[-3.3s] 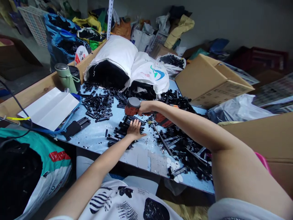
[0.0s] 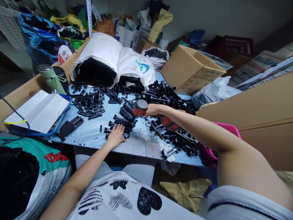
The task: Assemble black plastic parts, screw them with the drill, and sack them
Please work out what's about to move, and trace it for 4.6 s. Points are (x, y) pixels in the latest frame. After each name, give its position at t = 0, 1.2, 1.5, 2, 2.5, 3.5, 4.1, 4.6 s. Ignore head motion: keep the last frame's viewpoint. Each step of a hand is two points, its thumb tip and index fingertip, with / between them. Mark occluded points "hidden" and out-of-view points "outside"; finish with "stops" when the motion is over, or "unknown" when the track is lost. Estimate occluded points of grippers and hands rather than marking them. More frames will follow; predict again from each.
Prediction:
orange cordless drill: (147, 111) (142, 127) (146, 132) (214, 147) (208, 146) (197, 143) stops
small yellow-tipped hammer: (155, 130) (155, 130) (155, 130) (155, 130) (155, 130) (130, 118) (154, 119) (152, 120)
left hand: (126, 139)/(125, 127) (125, 139)/(124, 127) (125, 138)/(124, 127) (126, 138)/(125, 126) (112, 135)/(109, 130) (133, 142)/(126, 129) (120, 138)/(118, 137) (118, 136)/(118, 138)
right hand: (147, 118)/(148, 116) (143, 135)/(142, 133) (145, 140)/(144, 138) (199, 134)/(200, 137) unknown

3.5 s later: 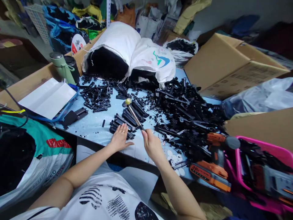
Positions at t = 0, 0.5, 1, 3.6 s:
small yellow-tipped hammer: (135, 116) (164, 122) (164, 125) (164, 125)
green and white woven sack: (30, 159) (30, 159) (30, 159) (12, 169)
left hand: (134, 143)/(128, 127) (120, 135)/(119, 134) (118, 133)/(119, 135) unknown
right hand: (141, 131)/(141, 135) (166, 127)/(168, 129) (137, 109)/(139, 102) (31, 151)/(44, 153)

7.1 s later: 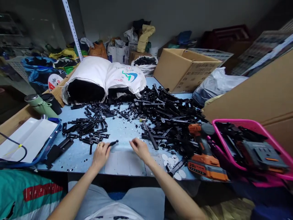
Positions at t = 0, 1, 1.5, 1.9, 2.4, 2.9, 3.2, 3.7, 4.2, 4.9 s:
black ball-end plastic link: (112, 144) (110, 150) (110, 150) (110, 150) (110, 150) (109, 151) (106, 148) (113, 150) hidden hidden
black plastic channel piece: hidden hidden hidden hidden (118, 113) (130, 146) (124, 143) (123, 156) (123, 156) (125, 157)
left hand: (109, 146)/(110, 141) (101, 157)/(99, 149) (101, 158)/(101, 152) unknown

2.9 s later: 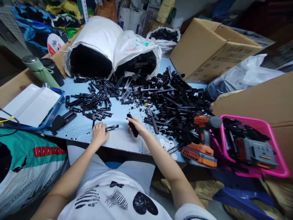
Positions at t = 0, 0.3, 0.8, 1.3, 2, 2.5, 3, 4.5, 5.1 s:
black plastic channel piece: (133, 126) (127, 122) (125, 134) (126, 133) (126, 135) (123, 135) (118, 133) stops
left hand: (108, 130)/(107, 125) (112, 126)/(110, 123) (117, 129)/(118, 123) (120, 129)/(122, 123) (122, 135)/(126, 131) (121, 136)/(124, 130) (124, 136)/(126, 131) (120, 116)/(121, 115) (108, 130)/(111, 132)
right hand: (128, 117)/(126, 119) (124, 127)/(125, 121) (123, 127)/(121, 119) (123, 133)/(121, 122) (170, 103)/(170, 101) unknown

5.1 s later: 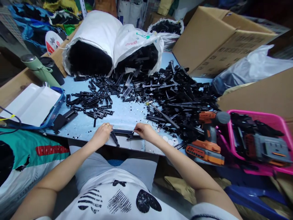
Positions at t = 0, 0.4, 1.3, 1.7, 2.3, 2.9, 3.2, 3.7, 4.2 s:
black plastic channel piece: (121, 133) (122, 133) (116, 133) (127, 134) (134, 167) (133, 119) (120, 105) stops
flat black plastic arm: (134, 138) (134, 138) (134, 138) (135, 138) (149, 173) hidden hidden hidden hidden
black ball-end plastic link: hidden hidden hidden hidden hidden hidden hidden (98, 110) (118, 124)
black plastic channel piece: hidden hidden hidden hidden hidden (130, 99) (124, 92) (127, 114) (141, 134)
left hand: (110, 128)/(112, 130) (113, 131)/(115, 128) (116, 139)/(113, 141) (122, 141)/(122, 135) (128, 150)/(126, 154) (136, 121)/(132, 112) (108, 101)/(106, 98) (100, 109)/(99, 109) (117, 126)/(119, 121)
right hand: (136, 131)/(135, 131) (133, 133)/(133, 135) (116, 138)/(112, 130) (128, 139)/(129, 129) (154, 166)/(149, 161) (134, 96)/(131, 93) (125, 91)/(122, 90) (126, 114)/(126, 108) (145, 136)/(146, 130)

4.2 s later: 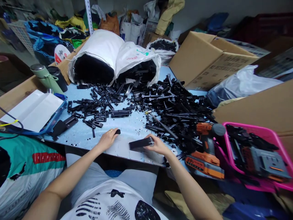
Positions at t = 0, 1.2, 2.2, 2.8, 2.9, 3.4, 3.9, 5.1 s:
small yellow-tipped hammer: (162, 125) (162, 125) (162, 125) (162, 125) (162, 125) (162, 125) (155, 123) (171, 121)
black ball-end plastic link: (117, 132) (124, 133) hidden hidden hidden hidden hidden hidden
black plastic channel piece: (141, 144) (129, 133) (122, 139) (118, 141) (118, 140) (119, 140) (123, 143) (118, 139)
flat black plastic arm: hidden hidden (138, 142) (130, 145) (130, 144) (132, 144) (144, 143) (130, 142)
left hand: (117, 134)/(119, 129) (124, 137)/(127, 130) (122, 141)/(126, 137) (128, 147)/(126, 139) (129, 147)/(126, 138) (130, 149)/(129, 138) (138, 130)/(138, 125) (107, 137)/(108, 134)
right hand: (144, 146)/(145, 140) (128, 136)/(126, 126) (144, 140)/(144, 138) (133, 146)/(133, 142) (134, 145)/(134, 141) (136, 145)/(137, 142) (153, 127)/(154, 124) (132, 137)/(130, 138)

